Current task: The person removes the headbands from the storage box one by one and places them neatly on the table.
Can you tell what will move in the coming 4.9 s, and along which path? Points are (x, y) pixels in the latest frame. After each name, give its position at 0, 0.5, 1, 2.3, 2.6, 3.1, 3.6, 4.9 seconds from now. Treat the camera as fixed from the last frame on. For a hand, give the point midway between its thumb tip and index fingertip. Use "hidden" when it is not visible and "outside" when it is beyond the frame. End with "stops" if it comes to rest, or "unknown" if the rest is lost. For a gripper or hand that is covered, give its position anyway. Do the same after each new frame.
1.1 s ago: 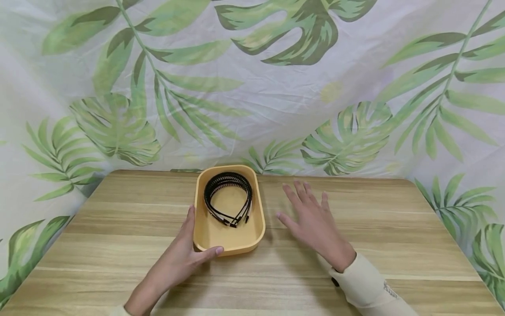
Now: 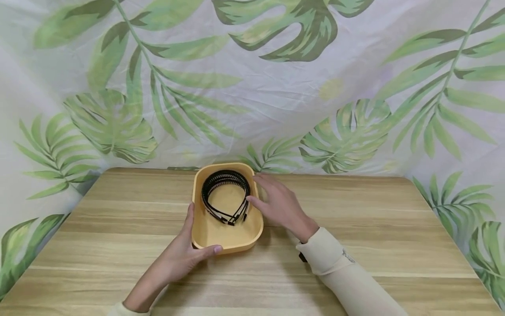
black headband: (226, 195) (226, 195) (226, 195) (226, 195) (226, 196) (226, 194) (226, 193) (259, 182)
right hand: (241, 185) (232, 180) (228, 175) (223, 171) (223, 171) (223, 170) (223, 168) (255, 161)

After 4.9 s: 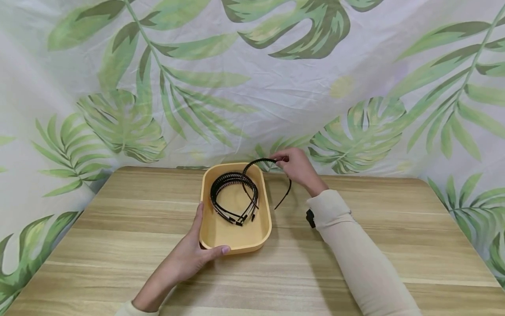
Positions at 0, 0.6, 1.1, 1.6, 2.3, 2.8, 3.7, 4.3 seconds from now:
black headband: (267, 183) (284, 183) (290, 188) (291, 193) stops
right hand: (263, 160) (281, 162) (287, 168) (287, 173) (286, 174) (287, 173) (288, 173) (283, 169)

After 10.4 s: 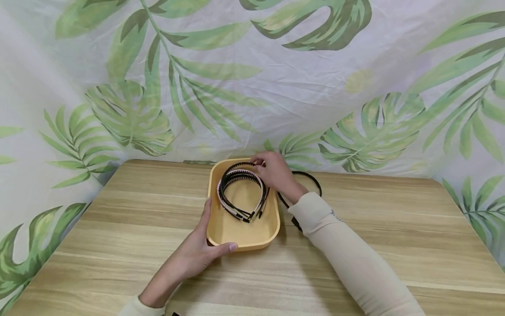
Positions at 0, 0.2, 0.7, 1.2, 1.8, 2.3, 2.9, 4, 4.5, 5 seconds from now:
black toothed headband: (245, 188) (249, 187) (261, 185) (277, 183) (297, 184) (313, 186) (331, 191) (346, 196) stops
right hand: (244, 164) (247, 163) (259, 161) (276, 160) (296, 162) (311, 165) (328, 170) (344, 176) stops

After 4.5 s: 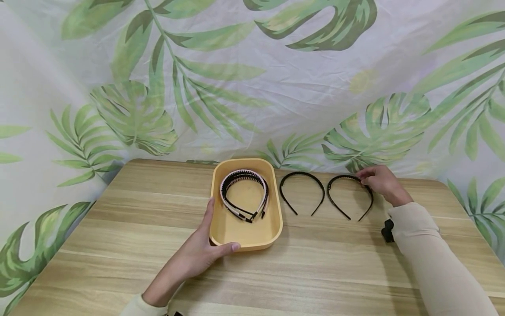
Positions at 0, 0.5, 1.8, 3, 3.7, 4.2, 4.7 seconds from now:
right hand: (348, 178) (348, 178) (348, 178) (329, 175) (294, 172) (278, 172) (264, 173)

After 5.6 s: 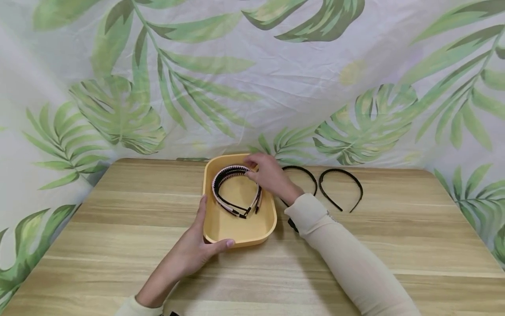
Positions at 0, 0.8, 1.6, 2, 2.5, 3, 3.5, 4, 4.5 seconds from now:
right hand: (236, 168) (232, 169) (234, 170) (234, 169) (234, 168) (233, 165) (232, 163) (236, 160) (242, 157)

